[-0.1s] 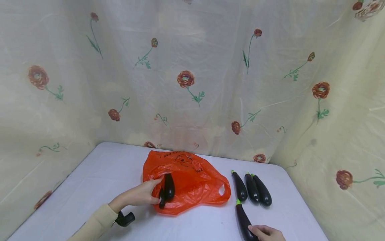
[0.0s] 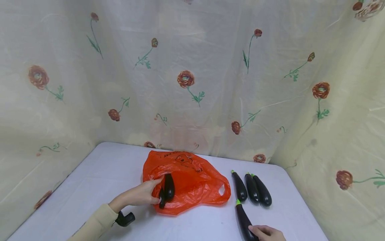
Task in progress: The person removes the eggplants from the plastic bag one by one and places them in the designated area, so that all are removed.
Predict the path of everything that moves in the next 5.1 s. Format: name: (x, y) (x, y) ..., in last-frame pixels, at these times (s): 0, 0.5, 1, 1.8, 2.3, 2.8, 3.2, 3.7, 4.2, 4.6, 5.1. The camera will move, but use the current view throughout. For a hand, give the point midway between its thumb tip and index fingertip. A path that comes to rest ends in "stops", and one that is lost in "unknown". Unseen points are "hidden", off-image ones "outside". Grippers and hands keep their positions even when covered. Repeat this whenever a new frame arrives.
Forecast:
right hand: (251, 221) (253, 220) (257, 212) (254, 198) (240, 189) (227, 182) (220, 179) (205, 176) (191, 178) (184, 179) (179, 182)

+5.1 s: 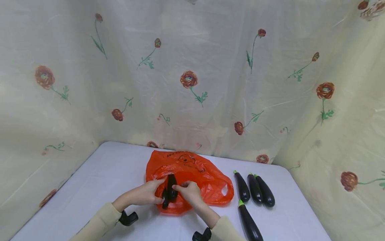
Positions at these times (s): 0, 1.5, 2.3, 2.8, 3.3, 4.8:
dark purple eggplant: (172, 186) (174, 187) (185, 187) (190, 189) (193, 193) (231, 195)
right hand: (182, 182) (180, 184) (192, 186) (197, 189) (201, 193) (238, 196)

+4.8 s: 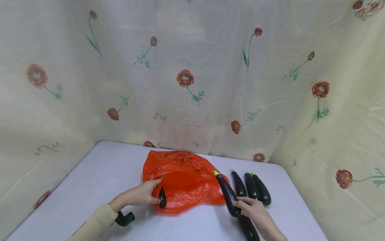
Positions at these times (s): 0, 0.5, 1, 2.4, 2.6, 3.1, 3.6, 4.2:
dark purple eggplant: (228, 194) (243, 195) (255, 204) (261, 219) stops
right hand: (235, 195) (251, 197) (263, 206) (267, 221) (266, 220) (268, 217) (267, 203) (240, 184)

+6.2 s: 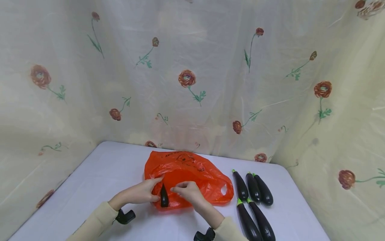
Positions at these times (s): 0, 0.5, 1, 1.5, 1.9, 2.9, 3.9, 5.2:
dark purple eggplant: (164, 196) (164, 196) (163, 196) (164, 195) (164, 196) (165, 195) (170, 191) (183, 194)
right hand: (179, 184) (174, 188) (171, 190) (173, 188) (171, 187) (172, 189) (179, 186) (192, 191)

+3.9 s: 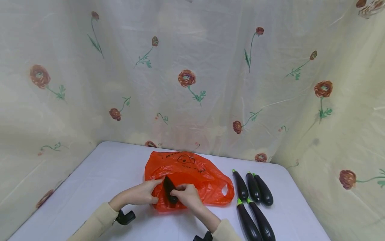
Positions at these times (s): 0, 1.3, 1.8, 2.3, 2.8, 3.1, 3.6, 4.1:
dark purple eggplant: (170, 191) (183, 194) (187, 200) (193, 203) (202, 206) (209, 206) (225, 205) hidden
right hand: (179, 186) (192, 191) (197, 196) (204, 200) (212, 203) (219, 204) (234, 204) unknown

